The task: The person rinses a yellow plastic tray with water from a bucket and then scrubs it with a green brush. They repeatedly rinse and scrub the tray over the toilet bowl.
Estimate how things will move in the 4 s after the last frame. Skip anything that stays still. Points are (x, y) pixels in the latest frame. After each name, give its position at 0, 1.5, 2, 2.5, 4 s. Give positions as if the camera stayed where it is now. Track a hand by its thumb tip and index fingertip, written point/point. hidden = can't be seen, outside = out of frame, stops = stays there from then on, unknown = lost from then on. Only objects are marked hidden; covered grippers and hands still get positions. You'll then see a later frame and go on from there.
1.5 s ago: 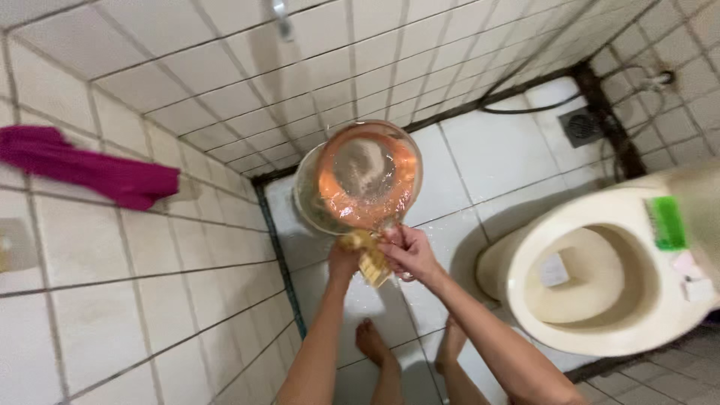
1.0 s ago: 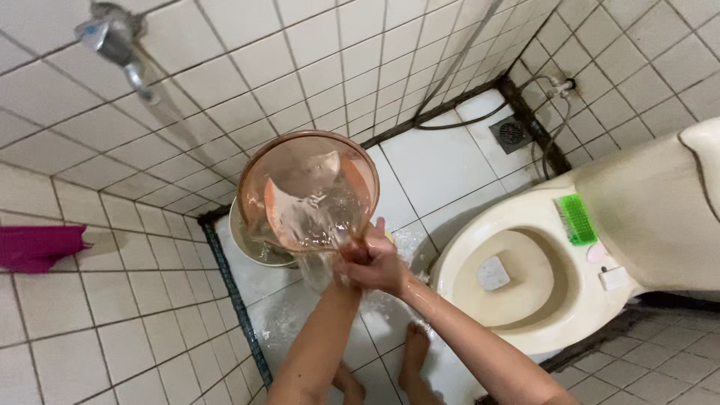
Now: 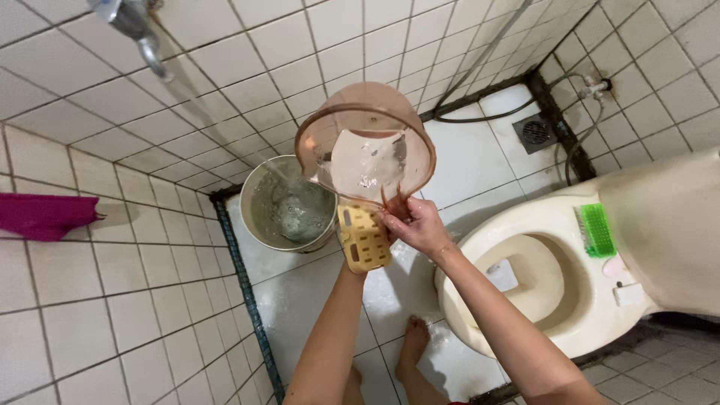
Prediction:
yellow slotted plastic soap tray: (363, 237) (239, 275) (275, 243) (338, 238) (427, 225)
translucent pink water dipper: (366, 146) (275, 210) (242, 202) (302, 179) (416, 141)
left hand: (357, 210)/(382, 211) (235, 267)/(251, 269) (265, 244)/(284, 253) (336, 238)/(349, 225) (402, 216)/(410, 209)
right hand: (383, 217)/(389, 217) (318, 232)/(331, 238) (307, 253)/(313, 254) (344, 236)/(349, 236) (409, 209)/(414, 205)

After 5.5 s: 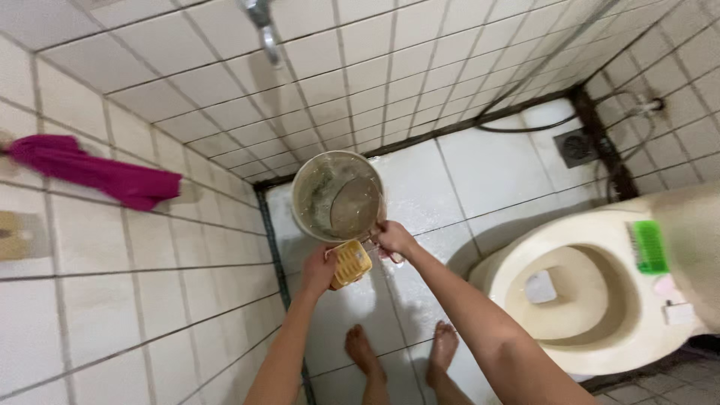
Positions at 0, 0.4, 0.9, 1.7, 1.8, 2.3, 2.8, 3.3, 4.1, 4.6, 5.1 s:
yellow slotted plastic soap tray: (349, 263) (325, 231) (450, 243) (416, 244) (371, 227) (248, 263) (112, 223) (55, 230) (59, 236) (146, 247) (65, 241)
translucent pink water dipper: (357, 207) (307, 213) stops
left hand: (336, 246)/(336, 239) (302, 236)/(309, 232) (381, 226)/(385, 220) (402, 287)/(375, 215) (364, 266)/(326, 222) (242, 276)/(204, 279) (132, 250)/(42, 257) (91, 250)/outside (88, 249)/outside (174, 267)/(112, 277) (97, 236)/outside
right hand: (375, 237)/(375, 237) (363, 219)/(377, 210) (461, 243)/(468, 238) (426, 230)/(413, 221) (392, 212)/(385, 197) (266, 228)/(274, 218) (117, 185)/(112, 168) (33, 181)/(40, 185) (63, 182)/(46, 182) (141, 211)/(137, 212) (34, 196)/(40, 200)

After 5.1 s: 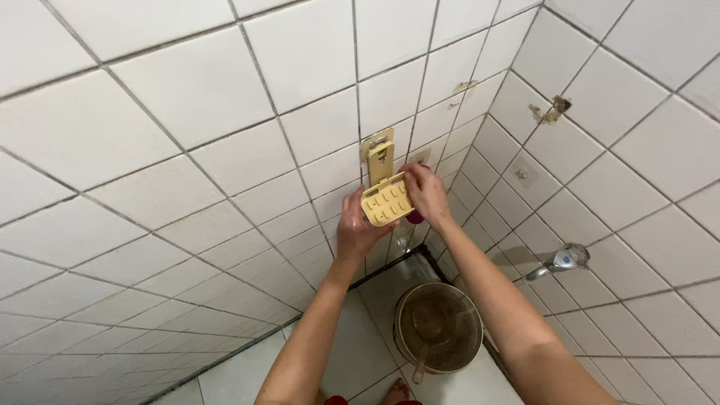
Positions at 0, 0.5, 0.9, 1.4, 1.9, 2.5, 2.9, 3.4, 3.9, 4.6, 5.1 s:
yellow slotted plastic soap tray: (387, 201) (388, 198) (384, 201) (373, 237) (382, 212) (393, 199) (396, 196) (414, 213) (410, 199) (410, 193) (407, 228)
left hand: (400, 223)/(361, 187) (400, 223)/(369, 186) (397, 224)/(370, 191) (382, 256)/(367, 228) (391, 235)/(364, 198) (405, 227)/(373, 186) (405, 226)/(383, 182) (389, 204)/(392, 181) (386, 205)/(388, 187) (384, 199)/(385, 184) (389, 228)/(379, 206)
right hand: (406, 176)/(401, 174) (416, 173)/(409, 170) (407, 177)/(400, 173) (391, 218)/(391, 212) (396, 192)/(397, 192) (370, 220)/(400, 175) (382, 218)/(413, 169) (412, 226)/(421, 181) (391, 218)/(421, 178) (388, 212)/(416, 181) (392, 240)/(426, 219)

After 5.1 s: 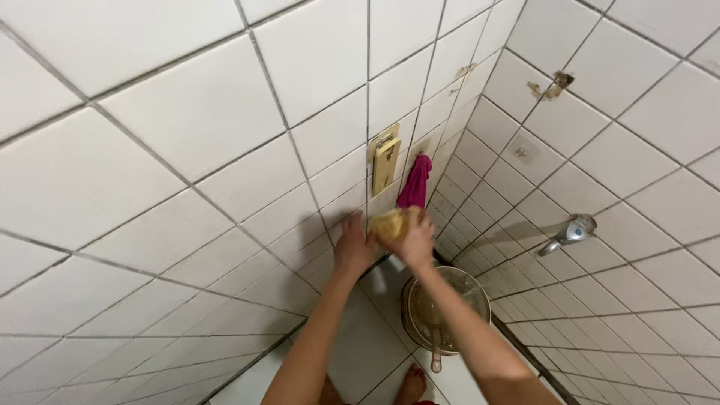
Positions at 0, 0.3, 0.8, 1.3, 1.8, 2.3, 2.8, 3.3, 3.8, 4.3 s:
yellow slotted plastic soap tray: (390, 225) (375, 192) (362, 189) (357, 190) (362, 195) (356, 193) (384, 198) (384, 198) hidden hidden
left hand: (373, 232)/(359, 212) (352, 198)/(341, 177) (340, 176)/(339, 176) (339, 177)/(334, 178) (342, 187)/(335, 175) (351, 199)/(341, 184) (460, 251)/(462, 242) outside outside outside
right hand: (379, 242)/(408, 213) (357, 217)/(385, 173) (339, 213)/(364, 170) (343, 219)/(358, 178) (349, 210)/(363, 172) (358, 197)/(372, 159) (539, 282)/(528, 281) outside outside outside

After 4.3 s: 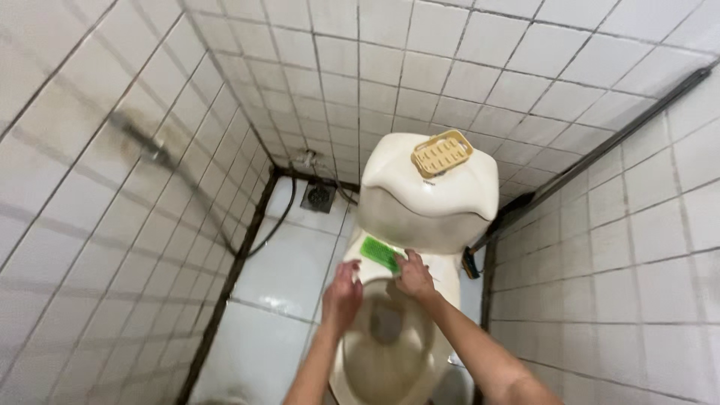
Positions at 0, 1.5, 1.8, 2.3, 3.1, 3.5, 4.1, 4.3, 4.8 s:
green scrub brush: (381, 253) (457, 256) (454, 243) (455, 241) (447, 147) (433, 153) (430, 153) (452, 145) (437, 157)
left hand: (357, 279)/(356, 260) (417, 275)/(421, 276) (422, 270)/(428, 267) (416, 258)/(419, 258) (434, 168)/(421, 125) (432, 168)/(425, 132) (427, 175)/(421, 137) stops
right hand: (400, 278)/(398, 255) (450, 278)/(460, 255) (452, 268)/(447, 240) (448, 261)/(453, 235) (438, 165)/(443, 144) (431, 172)/(434, 148) (427, 169)/(431, 146) (440, 164)/(452, 148) (431, 174)/(436, 154)

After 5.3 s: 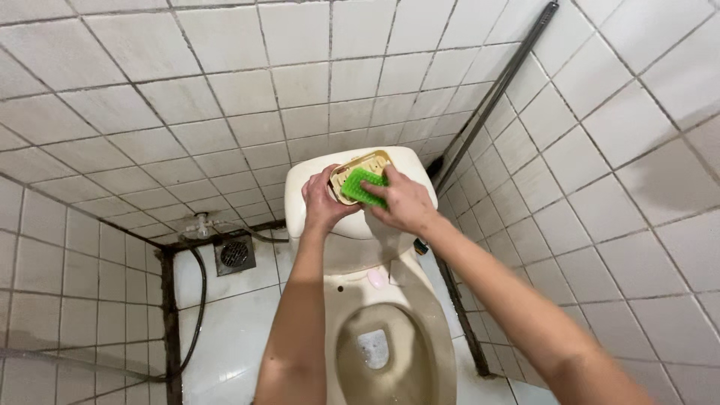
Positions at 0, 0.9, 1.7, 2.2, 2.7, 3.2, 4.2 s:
yellow slotted plastic soap tray: (360, 177) (324, 275) outside outside outside outside outside
green scrub brush: (366, 187) (406, 273) (355, 309) stops
left hand: (363, 204)/(341, 166) (337, 299)/(297, 277) outside outside outside outside outside
right hand: (372, 207)/(363, 182) (411, 281)/(409, 261) (373, 330)/(357, 297) outside outside outside outside

